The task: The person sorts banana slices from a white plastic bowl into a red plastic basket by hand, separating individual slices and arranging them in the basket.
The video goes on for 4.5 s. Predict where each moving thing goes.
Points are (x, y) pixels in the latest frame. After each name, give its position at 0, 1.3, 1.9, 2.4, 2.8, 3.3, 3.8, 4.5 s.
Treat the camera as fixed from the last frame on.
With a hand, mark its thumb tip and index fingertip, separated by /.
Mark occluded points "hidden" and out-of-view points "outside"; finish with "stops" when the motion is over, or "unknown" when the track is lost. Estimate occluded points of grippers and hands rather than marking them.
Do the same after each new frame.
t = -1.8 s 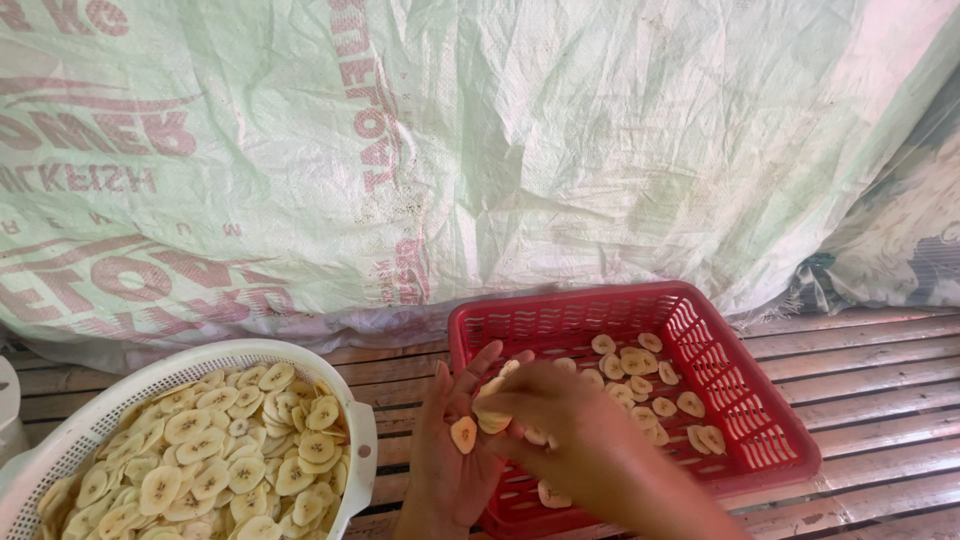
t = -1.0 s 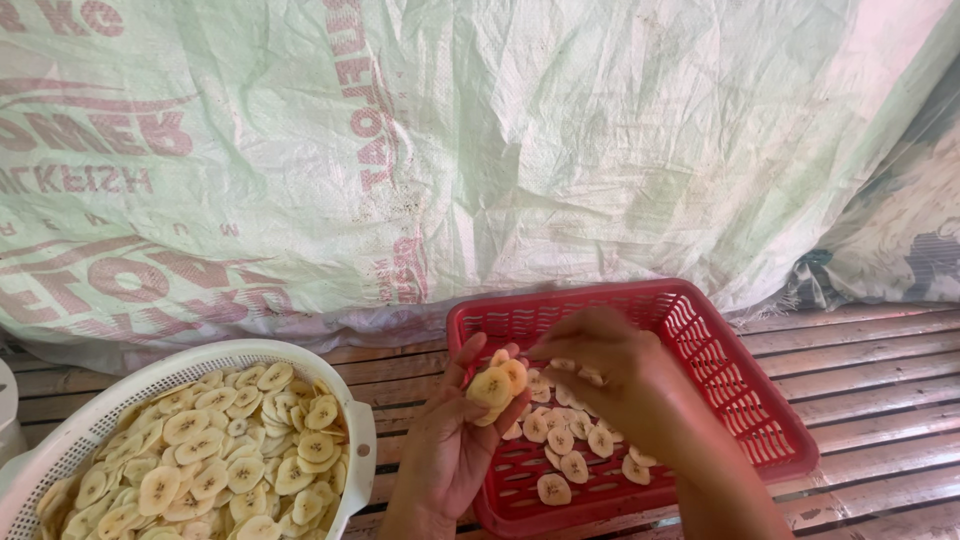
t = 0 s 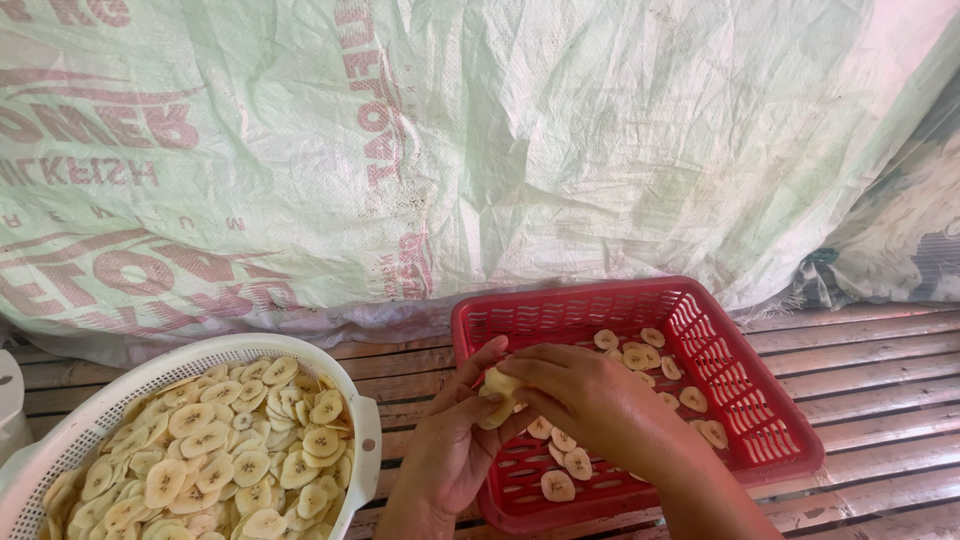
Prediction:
handful of banana slices: (499, 396) (516, 391) (517, 381) (522, 400) (507, 392) (502, 395) (505, 395) (502, 380)
single banana slice: hidden (513, 366) (583, 321) hidden hidden hidden hidden hidden
single banana slice: hidden hidden hidden hidden hidden hidden (510, 371) (634, 317)
left hand: (497, 395)/(504, 344) (505, 375)/(518, 379) (501, 375)/(508, 379) (512, 382)/(523, 387) (487, 398)/(505, 351) (496, 380)/(510, 352) (496, 380)/(507, 348) (501, 384)/(499, 353)
right hand: (529, 398)/(506, 367) (526, 366)/(517, 351) (596, 307)/(591, 302) (527, 389)/(515, 372) (667, 313)/(665, 297) (524, 398)/(512, 379) (524, 388)/(517, 370) (648, 316)/(640, 298)

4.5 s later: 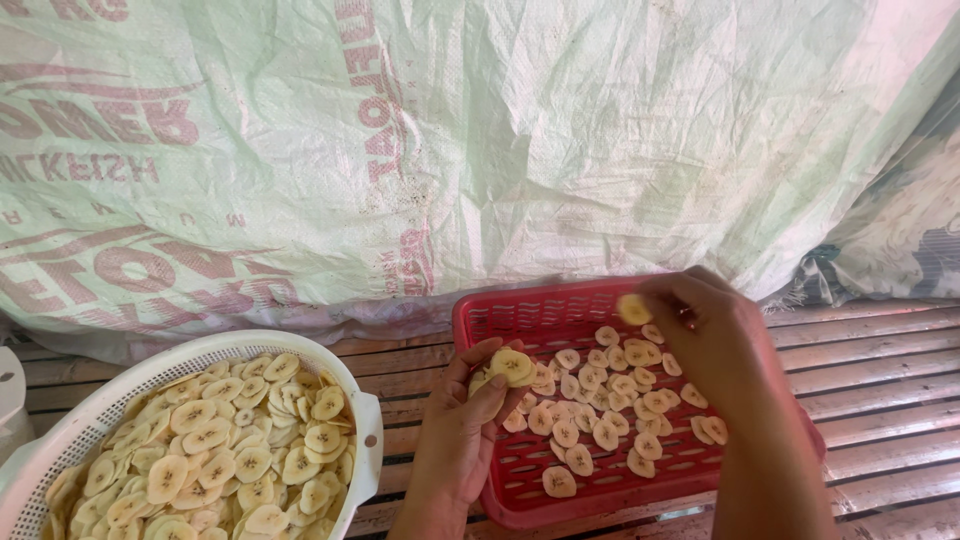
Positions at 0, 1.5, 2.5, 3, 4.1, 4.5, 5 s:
left hand: (502, 377)/(499, 346) (508, 372)/(494, 343) (502, 375)/(496, 336) (509, 383)/(503, 339) (514, 377)/(529, 373) (505, 375)/(517, 374) (496, 369)/(507, 368)
right hand: (649, 308)/(641, 290) (525, 376)/(510, 330) (530, 364)/(517, 342) (528, 377)/(522, 354) (541, 357)/(523, 343) (539, 363)/(523, 349) (542, 366)/(544, 347)

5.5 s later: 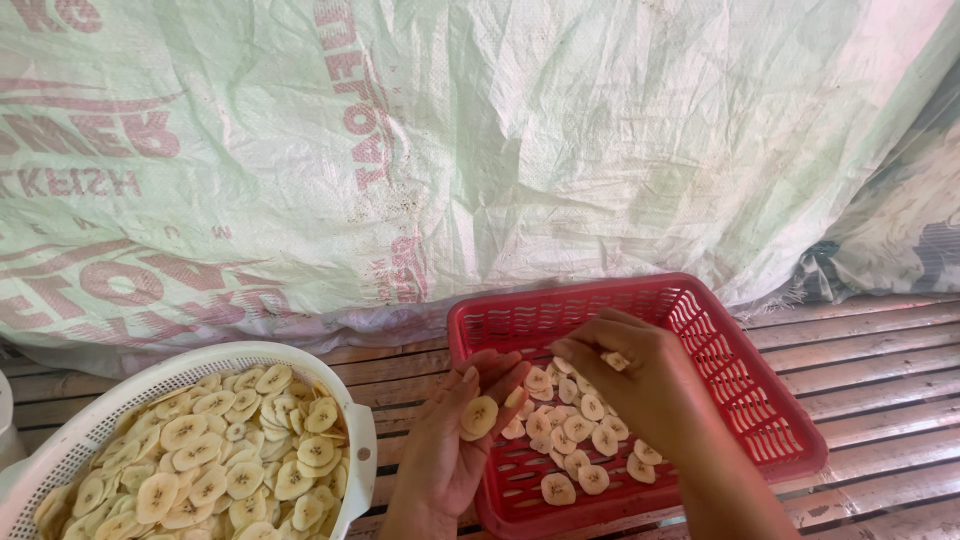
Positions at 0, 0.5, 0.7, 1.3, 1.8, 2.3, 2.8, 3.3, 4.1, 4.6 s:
handful of banana slices: (478, 415) (477, 411) (471, 409) (470, 404) (478, 401) (494, 392) (498, 393) (486, 398) (458, 388) hidden
single banana slice: hidden hidden hidden hidden hidden hidden (501, 391) (538, 361) hidden hidden
single banana slice: hidden hidden hidden hidden hidden hidden hidden hidden (481, 390) (576, 333)
left hand: (469, 370)/(494, 362) (440, 370)/(478, 338) (454, 407)/(469, 331) (468, 421)/(461, 325) (478, 421)/(462, 325) (500, 412)/(480, 329) (504, 412)/(470, 322) (498, 408)/(463, 324) (418, 370)/(439, 326) (455, 445)/(458, 350)
right hand: (562, 352)/(563, 344) (508, 417)/(497, 394) (482, 432)/(471, 415) (485, 436)/(472, 392) (506, 402)/(486, 374) (513, 375)/(516, 359) (564, 338)/(563, 323) (547, 364)/(541, 351) (500, 396)/(482, 379) (587, 336)/(576, 313)

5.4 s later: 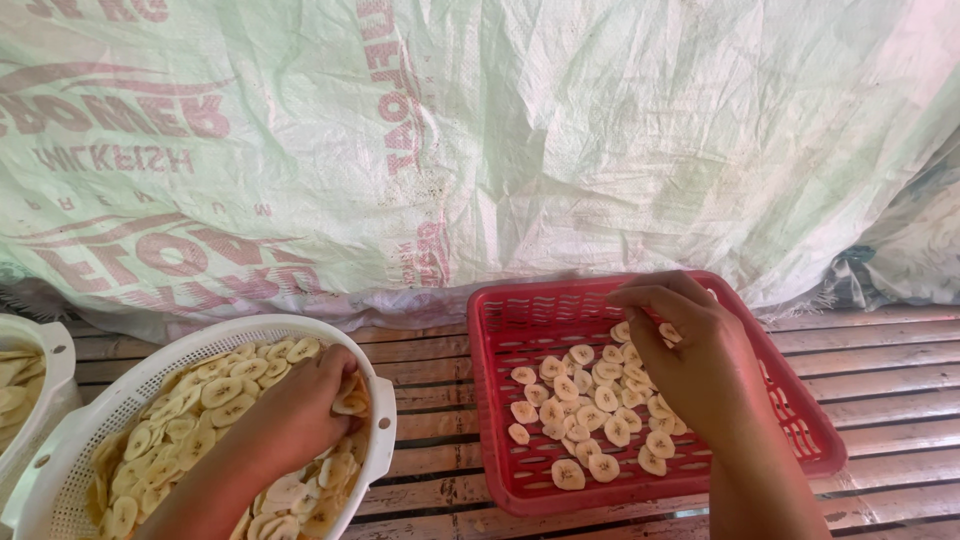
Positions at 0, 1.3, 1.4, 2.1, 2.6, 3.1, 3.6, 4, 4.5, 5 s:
small stack of banana slices: (350, 396) (510, 370) (509, 369) (492, 367) (507, 373) (512, 381) (515, 395) (510, 383) (496, 373) (495, 375)
single banana slice: hidden hidden hidden hidden (524, 370) (650, 311) hidden hidden hidden hidden
single banana slice: hidden hidden hidden hidden hidden hidden (515, 392) (622, 325) hidden hidden
left hand: (360, 420)/(353, 367) (517, 380)/(530, 353) (516, 382)/(529, 354) (497, 381)/(510, 352) (504, 379)/(515, 358) (517, 382)/(524, 364) (534, 408)/(540, 382) (500, 371)/(518, 359) (498, 381)/(499, 342) (508, 384)/(497, 340)
right hand: (631, 316)/(616, 295) (533, 378)/(521, 357) (533, 380)/(526, 364) (513, 385)/(505, 361) (535, 364)/(523, 347) (658, 306)/(649, 286) (525, 387)/(519, 371) (622, 316)/(628, 306) (516, 386)/(507, 358) (518, 382)/(511, 348)

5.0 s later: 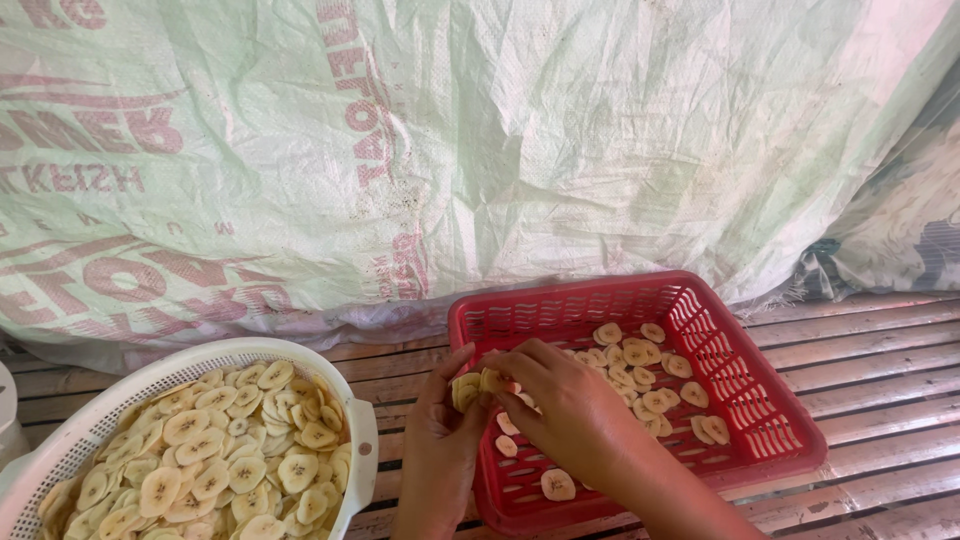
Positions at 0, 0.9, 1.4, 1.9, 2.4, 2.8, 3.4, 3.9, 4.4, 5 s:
small stack of banana slices: (475, 388) (478, 389) (464, 388) (463, 388) (470, 398) (464, 393) (457, 379) (461, 382) (444, 372) (481, 395)
single banana slice: (494, 381) (551, 335) hidden hidden hidden hidden hidden hidden hidden hidden
left hand: (490, 397)/(476, 352) (485, 393)/(475, 358) (482, 388)/(470, 354) (490, 392)/(472, 352) (499, 394)/(485, 358) (480, 387)/(478, 359) (447, 375)/(461, 344) (433, 376)/(458, 338) (436, 380)/(427, 330) (496, 411)/(465, 342)
right hand: (501, 395)/(491, 361) (558, 336)/(554, 327) (511, 394)/(496, 371) (509, 388)/(502, 370) (532, 358)/(526, 327) (525, 402)/(500, 374) (492, 409)/(480, 385) (484, 422)/(485, 405) (471, 432)/(457, 422) (507, 382)/(501, 370)

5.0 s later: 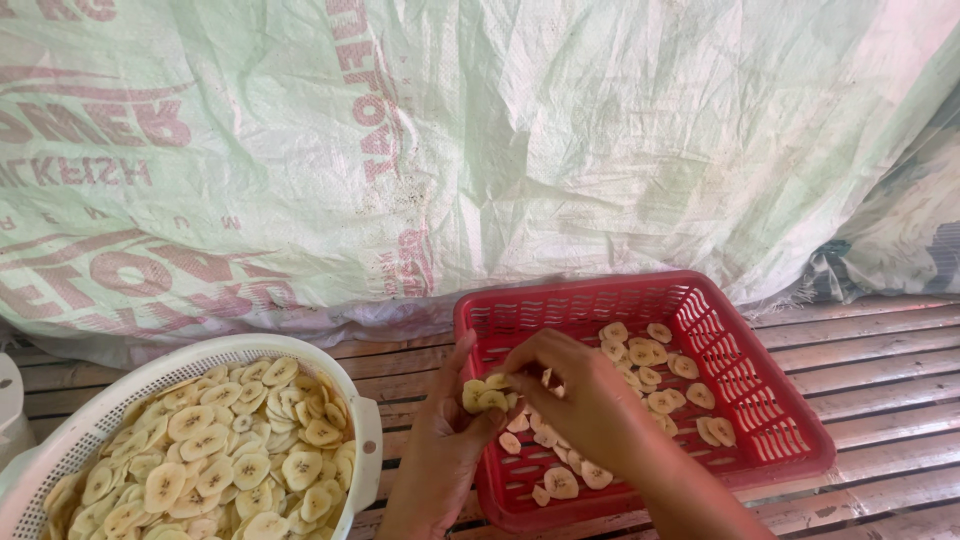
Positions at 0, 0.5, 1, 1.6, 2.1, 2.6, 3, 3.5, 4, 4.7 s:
small stack of banana slices: (486, 395) (499, 406) (467, 379) (507, 387) (612, 308) hidden hidden hidden hidden hidden
large handful of banana slices: hidden hidden hidden hidden hidden hidden (184, 450) (180, 469) (210, 462) (173, 490)
single banana slice: hidden (501, 406) (586, 302) hidden hidden hidden hidden hidden hidden hidden
left hand: (500, 411)/(470, 341) (515, 426)/(461, 333) (469, 394)/(408, 334) (498, 405)/(450, 338) (437, 432)/(439, 359) (188, 385)/(153, 402) (224, 452)/(163, 409) (203, 490)/(158, 440) (222, 501)/(205, 437) (195, 519)/(188, 454)
right hand: (512, 382)/(506, 369) (513, 398)/(510, 378) (607, 313)/(599, 291) (511, 382)/(503, 370) (619, 311)/(619, 293) (620, 299)/(622, 291) (618, 300)/(620, 291) (620, 308)/(622, 294) stops

